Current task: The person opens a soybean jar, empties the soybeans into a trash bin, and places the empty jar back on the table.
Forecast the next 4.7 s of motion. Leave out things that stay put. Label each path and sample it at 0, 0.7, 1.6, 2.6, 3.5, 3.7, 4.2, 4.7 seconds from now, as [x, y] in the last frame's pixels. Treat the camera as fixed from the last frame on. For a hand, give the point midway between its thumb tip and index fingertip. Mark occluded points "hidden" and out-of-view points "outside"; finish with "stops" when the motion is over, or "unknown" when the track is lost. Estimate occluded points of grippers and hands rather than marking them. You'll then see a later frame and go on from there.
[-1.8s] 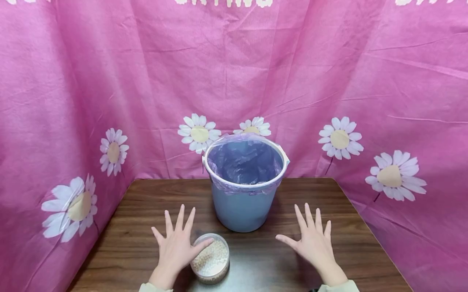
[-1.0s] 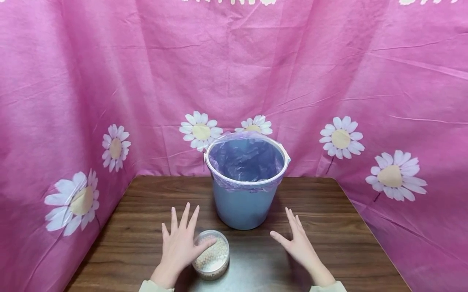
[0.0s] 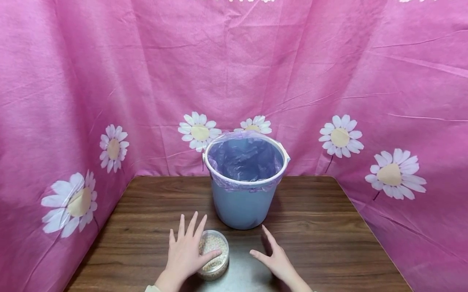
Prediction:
clear plastic soybean jar: [213, 259] [213, 259] [213, 259] [217, 258] [223, 259] [225, 256] [228, 255] [228, 253]
round clear plastic lid: [210, 251] [210, 251] [210, 251] [212, 251] [221, 252] [223, 249] stops
left hand: [217, 235] [220, 240] [222, 244] [220, 255] [229, 255] [230, 252] [233, 249] [235, 247]
right hand: [262, 241] [243, 252] [229, 257] [223, 262] [228, 260] [229, 257] stops

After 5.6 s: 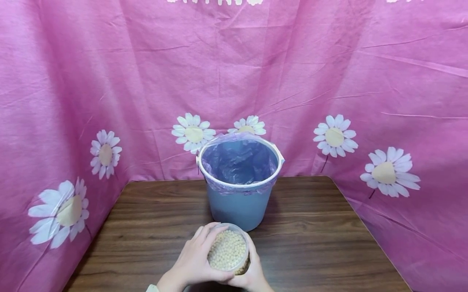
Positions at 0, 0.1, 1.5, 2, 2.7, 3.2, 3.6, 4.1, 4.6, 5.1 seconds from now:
clear plastic soybean jar: [229, 253] [229, 253] [234, 246] [240, 238] [244, 235] [249, 230] [259, 221] [275, 206] [289, 184] [294, 169]
round clear plastic lid: [227, 247] [226, 247] [227, 235] [215, 232] [207, 234] [208, 241] [212, 250] [212, 258] [215, 260] [216, 262]
left hand: [235, 254] [233, 254] [234, 240] [223, 232] [205, 232] [200, 238] [199, 248] [199, 254] [201, 259] [202, 262]
right hand: [236, 255] [236, 254] [240, 251] [247, 244] [253, 240] [258, 235] [268, 227] [286, 211] [301, 186] [305, 169]

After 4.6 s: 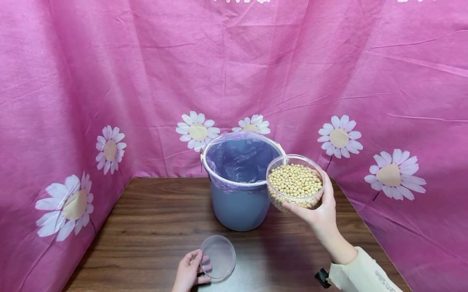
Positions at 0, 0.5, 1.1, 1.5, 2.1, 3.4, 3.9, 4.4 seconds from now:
clear plastic soybean jar: [295, 184] [300, 169] [303, 161] [302, 160] [305, 156] [301, 153] [300, 152] [297, 151]
left hand: [204, 256] [205, 260] [205, 239] [206, 206] [204, 167] [217, 152] stops
right hand: [306, 186] [310, 169] [313, 158] [312, 157] [315, 152] [308, 151] [306, 150] [301, 150]

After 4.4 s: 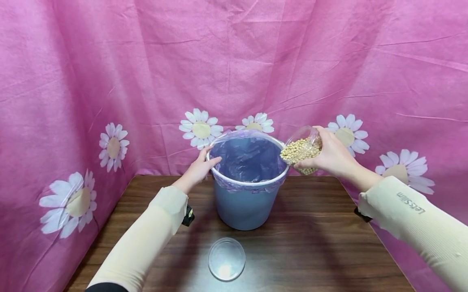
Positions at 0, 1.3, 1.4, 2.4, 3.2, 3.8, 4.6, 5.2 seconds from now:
clear plastic soybean jar: [303, 150] [301, 149] [301, 149] [297, 148] [295, 147] [293, 146] [291, 144] [290, 143]
right hand: [307, 150] [307, 146] [306, 146] [303, 145] [300, 143] [297, 144] [296, 142] [294, 142]

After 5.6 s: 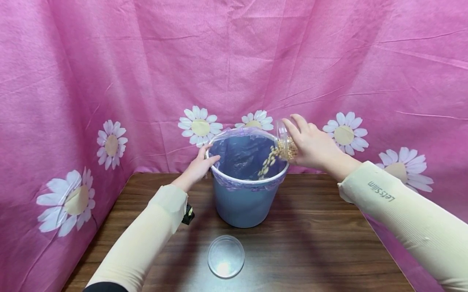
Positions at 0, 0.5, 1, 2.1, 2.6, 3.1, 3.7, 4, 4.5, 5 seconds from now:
clear plastic soybean jar: [290, 140] [288, 139] [285, 138] [276, 144] [279, 142] [284, 142] [287, 143] [289, 144] [296, 157] [302, 171]
right hand: [291, 141] [289, 141] [286, 138] [283, 146] [286, 143] [296, 145] [297, 148] [300, 149] [307, 161] [312, 176]

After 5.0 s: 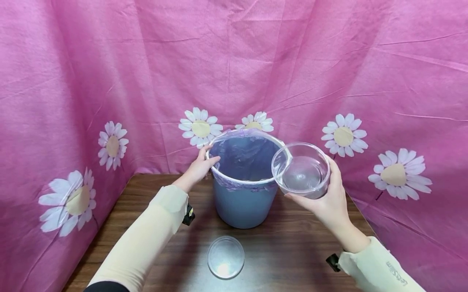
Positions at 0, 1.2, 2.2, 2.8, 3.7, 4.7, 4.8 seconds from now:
clear plastic soybean jar: [301, 171] [306, 201] [306, 225] [302, 235] [295, 246] [291, 250] [291, 250]
right hand: [311, 176] [318, 209] [317, 234] [313, 243] [305, 254] [303, 256] [302, 256]

